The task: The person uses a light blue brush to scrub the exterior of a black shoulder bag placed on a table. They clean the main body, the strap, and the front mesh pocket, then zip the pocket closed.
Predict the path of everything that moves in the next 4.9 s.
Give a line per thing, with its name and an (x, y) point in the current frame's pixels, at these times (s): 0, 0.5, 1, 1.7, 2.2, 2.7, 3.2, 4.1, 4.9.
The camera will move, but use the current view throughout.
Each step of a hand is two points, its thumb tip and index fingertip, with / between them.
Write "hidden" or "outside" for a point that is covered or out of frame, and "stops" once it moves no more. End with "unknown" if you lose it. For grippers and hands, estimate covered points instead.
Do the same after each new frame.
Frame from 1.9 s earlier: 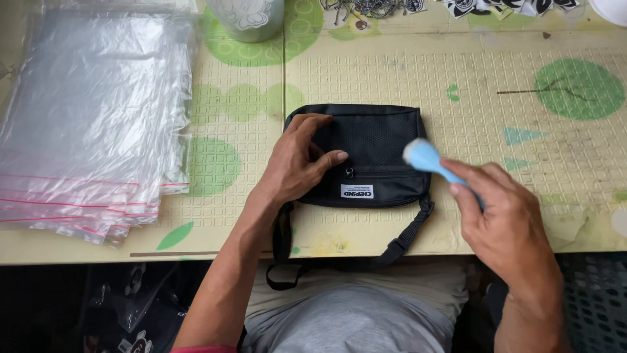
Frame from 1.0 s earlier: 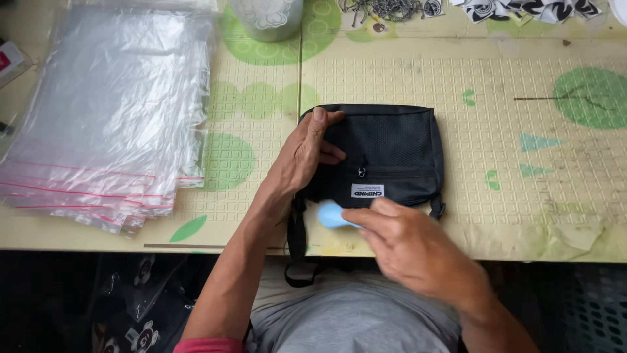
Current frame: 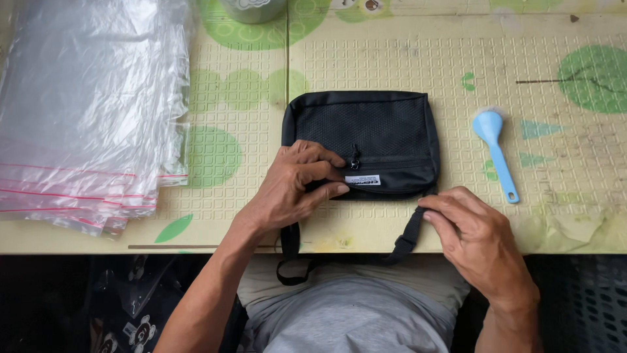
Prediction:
black shoulder bag: (361, 146) (362, 132) stops
left hand: (345, 189)/(341, 186) (350, 168)/(347, 167) (348, 164)/(345, 165) (325, 132)/(352, 160) (357, 204)/(351, 164) (363, 182)/(346, 104) (348, 135)/(356, 122) (351, 185)/(357, 135) (358, 192)/(365, 165)
right hand: (424, 212)/(418, 202) (413, 168)/(418, 164) (306, 197)/(313, 197) (313, 195)/(313, 193) (374, 199)/(375, 194) (352, 135)/(364, 92) (355, 166)/(370, 155) (429, 188)/(421, 180) (418, 151)/(424, 138)

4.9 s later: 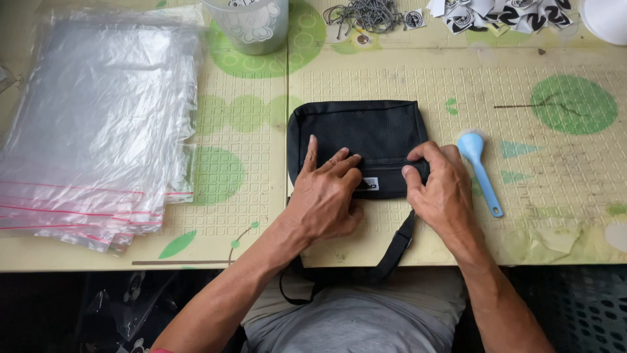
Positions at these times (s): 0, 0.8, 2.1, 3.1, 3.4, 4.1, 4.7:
left hand: (353, 207)/(358, 182) (353, 206)/(340, 189) (358, 173)/(349, 175) (382, 190)/(375, 167) (365, 178)/(367, 156) (361, 175)/(365, 156) (359, 180)/(364, 156)
right hand: (407, 170)/(412, 158) (416, 164)/(417, 161) (396, 189)/(399, 184) (399, 173)/(416, 158) (393, 184)/(401, 146) (397, 181)/(395, 145) (390, 170)/(401, 147)

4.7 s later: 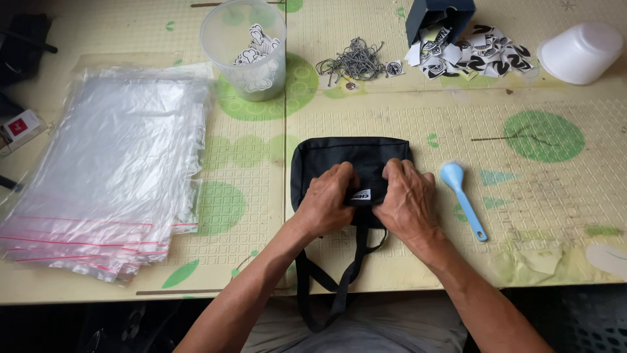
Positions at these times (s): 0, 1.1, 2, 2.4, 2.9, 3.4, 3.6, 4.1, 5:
right hand: (379, 198)/(387, 178) (387, 225)/(380, 179) (382, 219)/(386, 179) (392, 196)/(390, 178) (392, 185)/(387, 171) (389, 215)/(393, 182) (393, 200)/(392, 173) (389, 192)/(397, 181) (387, 193)/(396, 175)

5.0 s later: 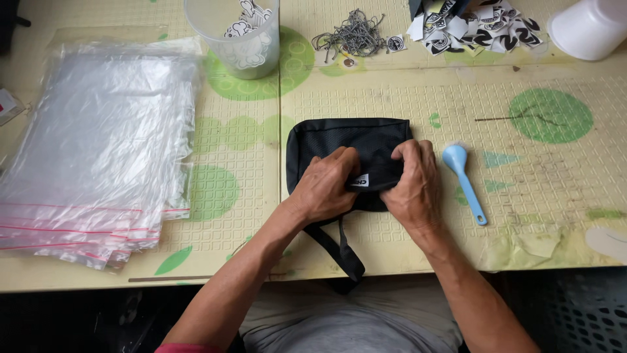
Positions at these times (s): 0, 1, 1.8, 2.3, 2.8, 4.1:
black shoulder bag: (351, 164) (350, 166) (347, 176) (349, 171) (350, 171) (351, 166)
left hand: (350, 191)/(353, 174) (350, 192)/(354, 176) (352, 196)/(348, 188) (343, 188)/(350, 176) (341, 192)/(351, 178) (348, 188)/(348, 174)
right hand: (387, 176)/(396, 158) (392, 175)/(386, 162) (395, 193)/(388, 175) (370, 177)/(378, 162) (367, 184)/(381, 163) (398, 181)/(391, 163)

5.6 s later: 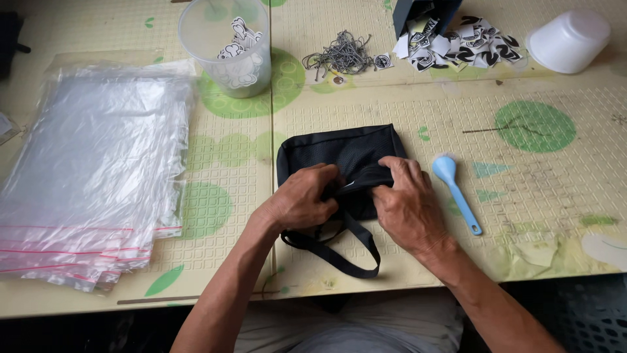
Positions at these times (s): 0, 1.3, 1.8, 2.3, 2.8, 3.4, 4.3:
left hand: (336, 203)/(337, 189) (340, 206)/(338, 192) (327, 200)/(333, 193) (330, 203)/(330, 196) (338, 206)/(338, 185) (360, 200)/(352, 201) (352, 176)/(350, 179)
right hand: (374, 189)/(379, 199) (366, 195)/(366, 194) (384, 191)/(378, 196) (372, 207)/(370, 206) (380, 187)/(382, 191) (379, 189)/(379, 192) (367, 208)/(364, 208)

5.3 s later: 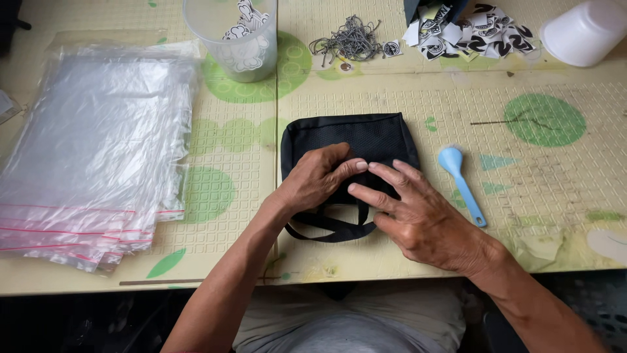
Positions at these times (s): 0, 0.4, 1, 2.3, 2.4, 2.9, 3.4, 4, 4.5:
left hand: (365, 164)/(337, 175) (353, 179)/(348, 174) (349, 183)/(347, 170) (344, 181)/(346, 166) (344, 176)/(349, 161) (344, 183)/(350, 168) (353, 182)/(355, 164) (353, 191)/(350, 173) (334, 175)/(347, 170)
right hand: (393, 210)/(383, 218) (369, 199)/(372, 205) (364, 178)/(371, 173) (379, 188)/(371, 158) (384, 197)/(373, 156) (395, 173)/(385, 156) (370, 179)/(376, 160) (367, 196)/(361, 191) (367, 197)/(360, 192)

